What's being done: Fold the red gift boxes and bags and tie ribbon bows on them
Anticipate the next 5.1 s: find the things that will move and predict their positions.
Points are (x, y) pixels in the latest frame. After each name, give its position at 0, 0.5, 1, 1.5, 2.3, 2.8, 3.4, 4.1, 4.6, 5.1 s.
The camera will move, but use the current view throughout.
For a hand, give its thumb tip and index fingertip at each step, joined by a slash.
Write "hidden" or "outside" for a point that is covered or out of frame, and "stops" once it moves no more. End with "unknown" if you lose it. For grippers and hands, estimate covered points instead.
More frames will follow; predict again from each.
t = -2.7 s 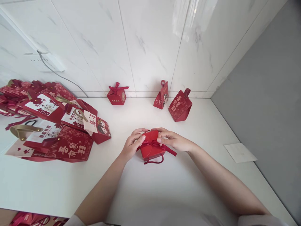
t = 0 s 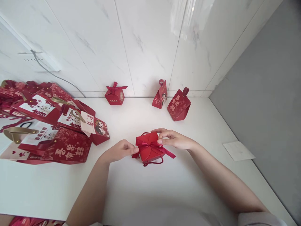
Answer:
red gift box with ribbon bow and cord handles: (150, 148) (151, 148) (151, 149) (149, 145) (146, 150) (147, 153) (144, 153) (145, 150) (145, 144) (146, 145)
left hand: (138, 149)/(135, 159) (141, 155)/(136, 163) (135, 144)/(134, 147) (141, 143)/(141, 149) (144, 146)/(138, 150) (142, 143)/(137, 147) (143, 149)/(144, 144) (144, 141)/(145, 134) (142, 138)/(139, 131) (147, 148)/(141, 128)
right hand: (159, 142)/(162, 147) (159, 140)/(156, 145) (159, 136)/(154, 141) (147, 168)/(144, 167) (168, 175)/(151, 172) (175, 191)/(172, 192) (160, 167)/(165, 172) (157, 169)/(162, 176) (153, 164)/(154, 170) (162, 172)/(159, 168)

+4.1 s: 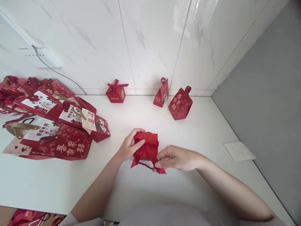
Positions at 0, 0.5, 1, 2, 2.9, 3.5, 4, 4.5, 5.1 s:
red gift box with ribbon bow and cord handles: (145, 148) (145, 142) (147, 143) (147, 143) (147, 142) (142, 138) (141, 139) (142, 141) (145, 143)
left hand: (145, 139)/(146, 132) (143, 136)/(140, 129) (147, 146)/(142, 126) (136, 134)/(133, 141) (139, 139)/(138, 143) (133, 132)/(130, 141) (133, 131)/(131, 140) (134, 132)/(128, 143) (135, 133)/(135, 145)
right hand: (157, 167)/(162, 174) (153, 162)/(155, 168) (162, 170)/(159, 166) (152, 135)/(155, 139) (154, 148)/(163, 158) (152, 149)/(154, 152) (154, 149)/(158, 151) (161, 146)/(167, 147) (167, 136)/(165, 138)

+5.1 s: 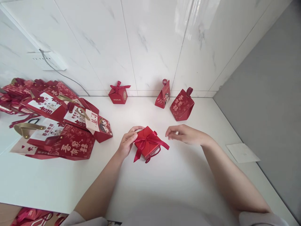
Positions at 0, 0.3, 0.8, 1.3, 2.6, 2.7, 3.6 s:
left hand: (137, 134)/(137, 145) (139, 136)/(136, 145) (143, 138)/(138, 146) (141, 137)/(137, 145) (143, 145)/(140, 158) (144, 146)/(140, 158) (139, 161)/(136, 159)
right hand: (169, 137)/(167, 138) (156, 133)/(154, 135) (157, 136)/(164, 144) (158, 138)/(165, 144) (156, 138)/(158, 144) (156, 136)/(158, 143) (158, 131)/(156, 133)

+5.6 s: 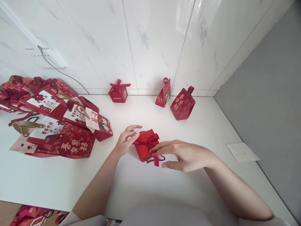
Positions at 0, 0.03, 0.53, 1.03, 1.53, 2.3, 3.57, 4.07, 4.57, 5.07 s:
red gift box with ribbon bow and cord handles: (147, 145) (147, 145) (148, 145) (147, 146) (152, 129) (153, 134) (152, 131) (150, 133) (149, 134) (148, 134)
left hand: (139, 134)/(134, 144) (140, 135)/(134, 144) (144, 138)/(143, 135) (144, 163)/(146, 127) (153, 146)/(136, 121) (150, 146)/(146, 124) unknown
right hand: (165, 167)/(152, 163) (165, 167)/(152, 162) (170, 187)/(160, 177) (163, 161)/(166, 164) (159, 136)/(156, 148) (161, 151)/(163, 159) (158, 139)/(161, 117) (157, 140)/(159, 119) (156, 140)/(157, 120) (155, 141)/(156, 121)

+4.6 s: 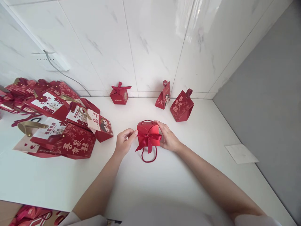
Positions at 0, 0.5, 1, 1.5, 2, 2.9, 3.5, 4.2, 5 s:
left hand: (137, 133)/(136, 138) (142, 139)/(145, 137) (144, 140)/(144, 141) (140, 135)/(138, 141) (139, 136)/(136, 140) (136, 134)/(134, 137) (141, 140)/(145, 136) (137, 134)/(135, 141) (140, 134)/(136, 144)
right hand: (156, 141)/(157, 121) (155, 142)/(156, 122) (155, 142)/(155, 123) (155, 142)/(155, 123) (154, 143)/(155, 123) (154, 143)/(155, 122) (155, 142)/(155, 122) (166, 128)/(160, 126) (156, 134)/(153, 134)

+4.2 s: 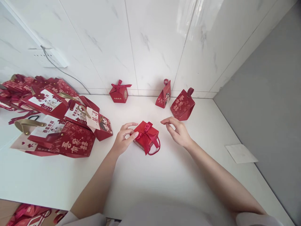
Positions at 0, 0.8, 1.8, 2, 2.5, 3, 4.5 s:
red gift box with ribbon bow and cord handles: (146, 136) (148, 137) (148, 137) (148, 137) (149, 137) (150, 139) (151, 142)
left hand: (138, 133)/(135, 140) (140, 133)/(136, 143) (139, 132)/(139, 141) (139, 132)/(142, 139) (139, 132)/(142, 138) (139, 132)/(144, 135) (139, 133)/(139, 144)
right hand: (166, 127)/(161, 125) (156, 133)/(153, 133) (155, 132)/(154, 134) (154, 135)/(153, 132) (155, 133)/(156, 138) (156, 133)/(159, 140) (174, 138)/(169, 138)

